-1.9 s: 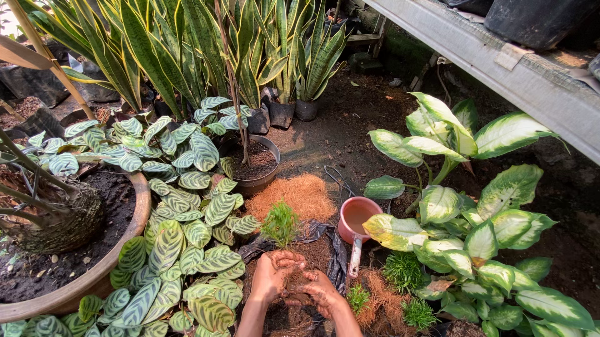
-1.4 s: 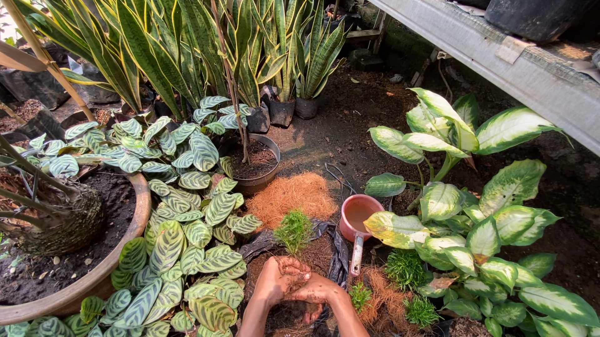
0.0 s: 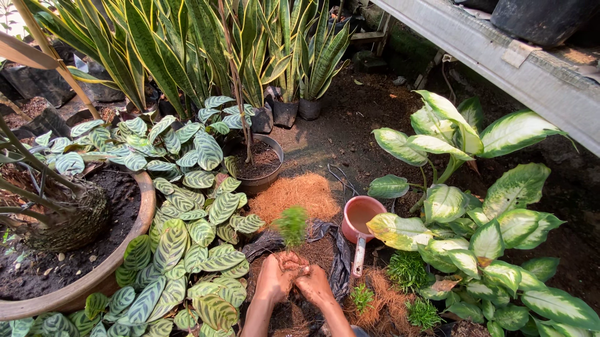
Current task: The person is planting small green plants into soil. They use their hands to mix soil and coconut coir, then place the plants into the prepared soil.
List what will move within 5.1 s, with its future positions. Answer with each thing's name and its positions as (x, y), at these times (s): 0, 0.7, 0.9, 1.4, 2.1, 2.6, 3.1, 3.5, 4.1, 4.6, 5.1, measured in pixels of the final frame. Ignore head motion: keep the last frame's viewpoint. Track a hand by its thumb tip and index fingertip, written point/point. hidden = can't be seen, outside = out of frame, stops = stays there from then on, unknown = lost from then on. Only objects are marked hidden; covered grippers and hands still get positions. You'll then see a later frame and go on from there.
small green seedling with soil root ball: (292, 229) (289, 215) (296, 219) (295, 221) (286, 223) (319, 226) (311, 220) (317, 228) (283, 228) (294, 222) (277, 217)
left hand: (296, 272)/(300, 264) (290, 264)/(293, 251) (297, 263)/(301, 254) (297, 267)/(299, 256) (298, 261)/(302, 257) (299, 267)/(304, 255) (299, 263)/(302, 252) (301, 270)/(305, 263) (301, 262)/(304, 256) (299, 265)/(303, 258) (294, 256)/(296, 251)
right hand: (298, 281)/(297, 277) (295, 277)/(293, 266) (298, 275)/(293, 273) (292, 277)/(290, 268) (292, 273)/(296, 269) (292, 284)/(293, 269) (300, 273)/(314, 264) (297, 285)/(291, 267) (293, 281)/(302, 265) (294, 276)/(295, 268) (288, 268)/(290, 266)

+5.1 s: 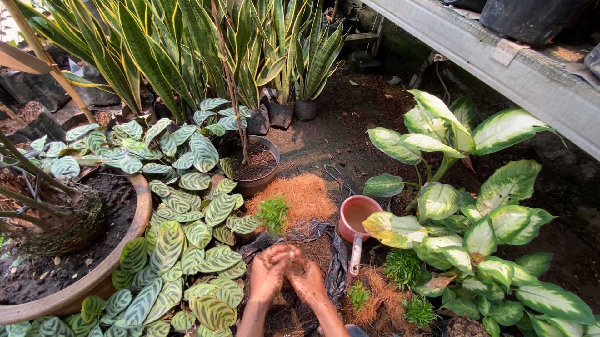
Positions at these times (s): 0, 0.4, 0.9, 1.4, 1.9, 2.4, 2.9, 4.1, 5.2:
small green seedling with soil root ball: (274, 218) (303, 225) (285, 220) (291, 220) (271, 216) (276, 215) (283, 214) (289, 211) (292, 200)
left hand: (291, 257)/(293, 252) (296, 262)/(298, 256) (296, 258)/(298, 251) (283, 259)/(277, 248) (279, 252)/(279, 248) (283, 253)/(284, 248) (289, 253)/(290, 251) (296, 260)/(296, 254) (263, 258)/(285, 248)
right hand: (285, 269)/(287, 268) (289, 283)/(289, 267) (289, 272)/(290, 272) (299, 275)/(289, 250) (295, 294)/(296, 289) (312, 281)/(311, 282) (307, 283)/(297, 279) (302, 289)/(304, 267) (296, 273)/(297, 262)

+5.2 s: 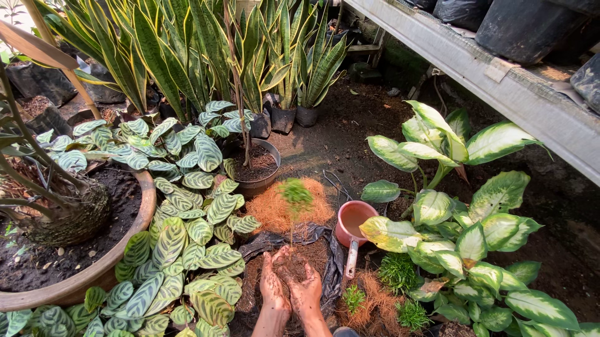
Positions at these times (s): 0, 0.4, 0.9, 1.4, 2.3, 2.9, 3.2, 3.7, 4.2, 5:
small green seedling with soil root ball: (295, 199) (313, 201) (299, 200) (317, 214) (318, 206) (359, 260) (345, 263) (349, 281) (326, 260) (307, 212)
left hand: (265, 255)/(287, 246) (267, 251)/(282, 250) (271, 253)/(281, 254) (279, 265)/(284, 265) (266, 261)/(285, 245) (279, 271)/(294, 266) (283, 273)/(294, 267) (281, 267)/(286, 267) (278, 273)/(291, 268) (282, 271)/(293, 267)
right hand: (296, 271)/(297, 260) (287, 270)/(296, 258) (319, 261)/(312, 268) (285, 271)/(288, 254) (288, 269)/(292, 262) (285, 266)/(285, 264) (292, 260)/(295, 266) (293, 260)/(292, 256) (299, 271)/(302, 261) (290, 272)/(291, 270)

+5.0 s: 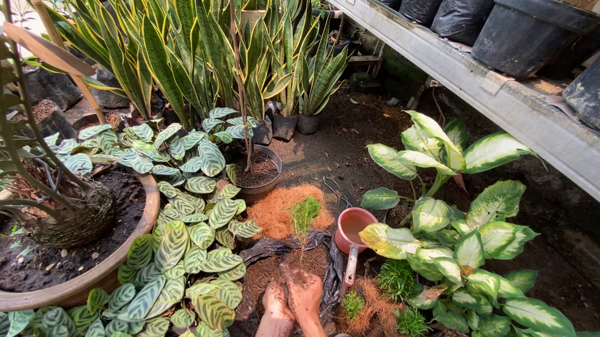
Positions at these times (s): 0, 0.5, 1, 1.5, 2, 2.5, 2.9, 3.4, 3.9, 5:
small green seedling with soil root ball: (305, 217) (333, 215) (319, 217) (319, 223) (322, 219) (329, 221) (322, 221) (338, 225) (363, 241) (342, 241)
left hand: (280, 275)/(290, 272) (274, 271)/(296, 264) (280, 277)/(289, 273) (280, 278)/(287, 276) (272, 273)/(278, 273) (281, 277)/(288, 272) (280, 279)/(289, 275) (273, 268)/(290, 265) (285, 271)/(291, 268) (276, 274)/(283, 271)
right hand: (288, 276)/(289, 274) (306, 260)/(296, 269) (286, 274)/(290, 272) (291, 277)/(302, 273) (294, 264)/(304, 267) (292, 269)/(304, 267) (293, 269)/(304, 269) (302, 254)/(295, 268) (298, 261)/(295, 264) (295, 264)/(302, 262)

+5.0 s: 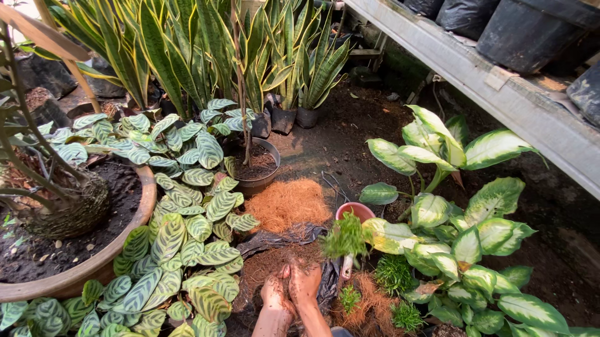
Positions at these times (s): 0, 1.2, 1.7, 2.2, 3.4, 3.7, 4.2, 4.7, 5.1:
small green seedling with soil root ball: (345, 240) (332, 239) (291, 211) (331, 226) (338, 222) (344, 248) (266, 203) (259, 214) (271, 211)
left hand: (279, 271)/(285, 268) (272, 269)/(281, 267) (275, 271)/(290, 270) (284, 273)/(289, 273) (267, 262)/(282, 261) (271, 268)/(284, 261) (276, 254)/(286, 248) (259, 250)/(273, 249) (262, 249)/(277, 249)
right hand: (297, 261)/(304, 259) (291, 264)/(300, 260) (281, 268)/(281, 266) (294, 268)/(300, 267) (292, 256)/(294, 253) (288, 263)/(292, 266) (275, 258)/(281, 245) (283, 303)/(284, 286) (288, 290)/(291, 278)

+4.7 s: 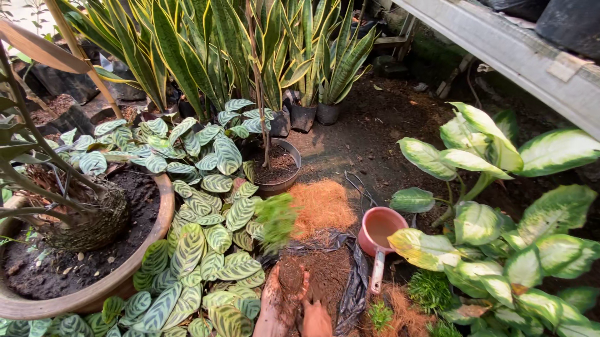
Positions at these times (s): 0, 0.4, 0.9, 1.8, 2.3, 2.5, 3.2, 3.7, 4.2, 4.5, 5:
small green seedling with soil root ball: (276, 224) (289, 221) (289, 225) (287, 218) (317, 222) (336, 224) (363, 230) (344, 219) (311, 222) (316, 215) (320, 232)
left hand: (277, 265)/(292, 262) (281, 264)/(297, 264) (280, 269)/(300, 269) (281, 268)/(299, 269) (295, 279)/(313, 277) (305, 290)/(318, 286) (291, 296)/(319, 295) (302, 289)/(322, 281) (293, 292)/(309, 281) (289, 289)/(305, 280) (305, 299)/(321, 290)
right hand: (304, 316)/(305, 297) (310, 303)/(312, 290) (309, 320)/(307, 316) (315, 307)/(310, 299) (341, 269)/(339, 253) (340, 270)/(335, 256) (323, 316)/(326, 288) (312, 316)/(318, 290) (307, 322)/(325, 286) (320, 335)/(320, 306) (311, 321)/(319, 293)

